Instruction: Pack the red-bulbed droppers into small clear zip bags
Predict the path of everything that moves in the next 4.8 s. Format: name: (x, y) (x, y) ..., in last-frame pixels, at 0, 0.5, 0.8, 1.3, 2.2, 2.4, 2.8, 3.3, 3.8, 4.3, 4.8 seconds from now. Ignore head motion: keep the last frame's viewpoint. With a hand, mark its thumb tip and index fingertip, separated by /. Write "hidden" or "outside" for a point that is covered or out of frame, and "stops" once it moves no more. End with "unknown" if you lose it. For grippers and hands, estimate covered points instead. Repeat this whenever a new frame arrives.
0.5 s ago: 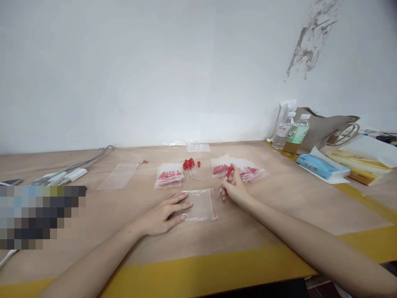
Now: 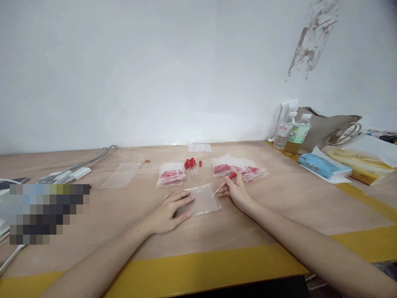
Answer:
red-bulbed dropper: (225, 183) (209, 197) (207, 199) (201, 205) (198, 204) (198, 203) (199, 202) stops
red-bulbed dropper: (200, 168) (200, 168) (200, 168) (200, 168) (204, 164) (218, 161) (212, 181) (199, 193) stops
red-bulbed dropper: hidden hidden hidden hidden hidden hidden hidden hidden (196, 167) (227, 166) (210, 189)
left hand: (189, 214)/(195, 198) (191, 213)/(196, 195) (191, 214)/(196, 197) (189, 216)/(195, 197) (183, 211)/(193, 200) (184, 211)/(192, 199) (184, 209)/(191, 194) (185, 207)/(193, 194) (185, 206)/(193, 195) (185, 206)/(193, 194) (184, 206)/(192, 189)
right hand: (225, 177)/(229, 172) (216, 196)/(216, 195) (213, 201)/(213, 200) (215, 201)/(211, 210) (204, 161)/(204, 160) (221, 153)/(225, 150) (221, 177)/(226, 178) (214, 187)/(216, 194) (192, 166)/(194, 168) (222, 163)/(228, 155) (214, 190)/(212, 187)

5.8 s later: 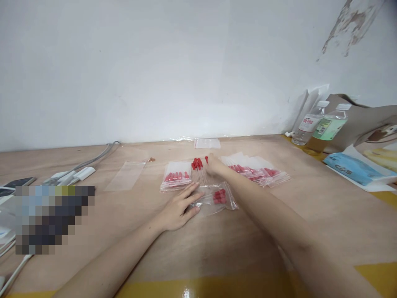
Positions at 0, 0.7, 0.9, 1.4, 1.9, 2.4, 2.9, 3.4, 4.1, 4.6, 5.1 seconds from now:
small clear zip bag: (215, 198) (213, 198) (213, 199) (213, 198) (215, 200) (216, 199) (214, 199) (214, 198) (214, 197) (229, 186) (202, 159)
red-bulbed dropper: (212, 202) (212, 202) (212, 203) (213, 204) (215, 206) (214, 206) (214, 205) (213, 204) (213, 204) (229, 196) hidden
red-bulbed dropper: hidden (230, 184) (222, 189) (214, 194) (215, 194) hidden hidden hidden hidden hidden hidden
red-bulbed dropper: hidden hidden hidden hidden hidden (207, 165) (245, 178) (231, 187) (212, 193) hidden hidden

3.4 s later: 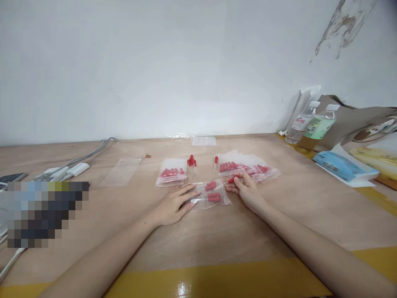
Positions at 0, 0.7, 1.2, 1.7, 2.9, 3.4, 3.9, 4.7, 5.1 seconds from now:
small clear zip bag: (208, 194) (208, 193) (222, 182) (197, 156) (181, 170) (181, 170) (173, 170) stops
small clear zip bag: (121, 172) (121, 172) (121, 172) (122, 170) (212, 200) (207, 203) (203, 204) (207, 203) (208, 203)
stack of filled zip bags: (172, 174) (172, 174) (172, 174) (172, 174) (172, 174) (172, 174) (163, 170) (157, 174) (157, 174)
red-bulbed dropper: (207, 199) (206, 199) (222, 191) hidden hidden hidden hidden hidden hidden
red-bulbed dropper: (225, 183) (206, 189) hidden hidden hidden hidden hidden hidden hidden
red-bulbed dropper: hidden hidden hidden hidden hidden (239, 168) (236, 178) (217, 196) (209, 200)
left hand: (193, 203)/(201, 192) (193, 204)/(201, 191) (171, 180)/(170, 175) (135, 174)/(129, 174) (200, 211)/(206, 202) (193, 208)/(203, 201) (169, 181)/(177, 172) (201, 214)/(207, 192) (200, 210)/(201, 187)
right hand: (232, 177)/(234, 176) (224, 182)/(224, 181) (234, 173)/(236, 175) (204, 156)/(209, 156) unknown

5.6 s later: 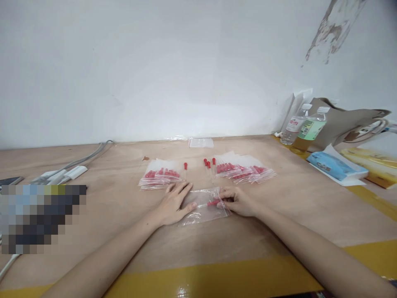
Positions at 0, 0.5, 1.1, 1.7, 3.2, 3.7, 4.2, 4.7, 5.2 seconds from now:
red-bulbed dropper: (185, 171) (185, 171) (194, 171) (234, 184) (203, 196) (202, 197) (203, 199) stops
red-bulbed dropper: hidden hidden hidden hidden hidden (210, 169) (212, 169) (238, 179) (217, 192)
left hand: (196, 205)/(194, 184) (197, 217)/(206, 199) (196, 214)/(205, 199) (195, 215)/(203, 196) (195, 215)/(202, 194) (192, 208)/(199, 195) (193, 210)/(193, 204) (193, 211)/(197, 201) (193, 211)/(198, 193)
right hand: (218, 205)/(214, 205) (218, 199)/(220, 200) (204, 170)/(202, 170) (242, 184)/(239, 185) (216, 194)/(216, 196) (210, 171)/(211, 168) (209, 164)/(210, 159) (235, 173)/(240, 166) (222, 192)/(224, 187)

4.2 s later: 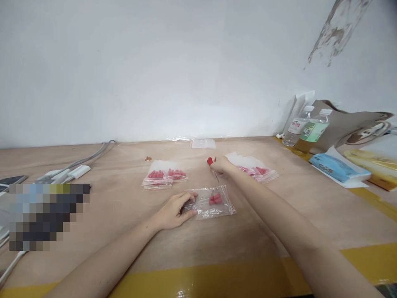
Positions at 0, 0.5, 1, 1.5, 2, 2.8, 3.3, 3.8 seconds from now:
red-bulbed dropper: (214, 170) (241, 179) (220, 193) (209, 196) (208, 197) (207, 197) (207, 197) hidden
red-bulbed dropper: (217, 165) (217, 165) (217, 165) (217, 165) (218, 165) (225, 166) (240, 179) (237, 186)
left hand: (196, 210)/(196, 204) (196, 211)/(200, 201) (196, 211)/(201, 193) (196, 210)/(201, 193) (196, 210)/(194, 206) (196, 210)/(203, 198) stops
right hand: (211, 164)/(212, 159) (238, 174)/(243, 167) (225, 193)/(226, 188) (224, 192)/(220, 193) (216, 168)/(217, 167) (222, 167)/(224, 160) (237, 174)/(246, 168) (235, 181)/(241, 179)

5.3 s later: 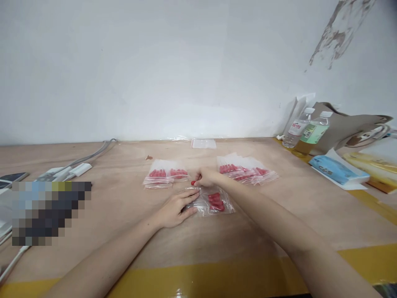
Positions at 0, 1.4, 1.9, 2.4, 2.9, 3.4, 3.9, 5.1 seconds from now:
small clear zip bag: (212, 202) (208, 199) (208, 197) (207, 197) (210, 201) (203, 180) (199, 174) (198, 170)
stack of filled zip bags: (159, 174) (159, 174) (159, 174) (159, 174) (159, 174) (148, 176) stops
red-bulbed dropper: (198, 183) (214, 192) (208, 192) hidden hidden hidden hidden hidden
left hand: (196, 209)/(203, 194) (196, 209)/(201, 188) (196, 208)/(201, 187) (195, 209)/(201, 188) (195, 187)/(199, 176) (181, 182)/(184, 176) (196, 187)/(200, 181) (205, 178)/(206, 178)
right hand: (195, 185)/(197, 183) (219, 193)/(222, 191) (220, 187)/(219, 186) (221, 191)/(212, 192) (221, 191)/(221, 189) (217, 186)/(216, 182) (214, 181)/(212, 182) (211, 177)/(211, 180)

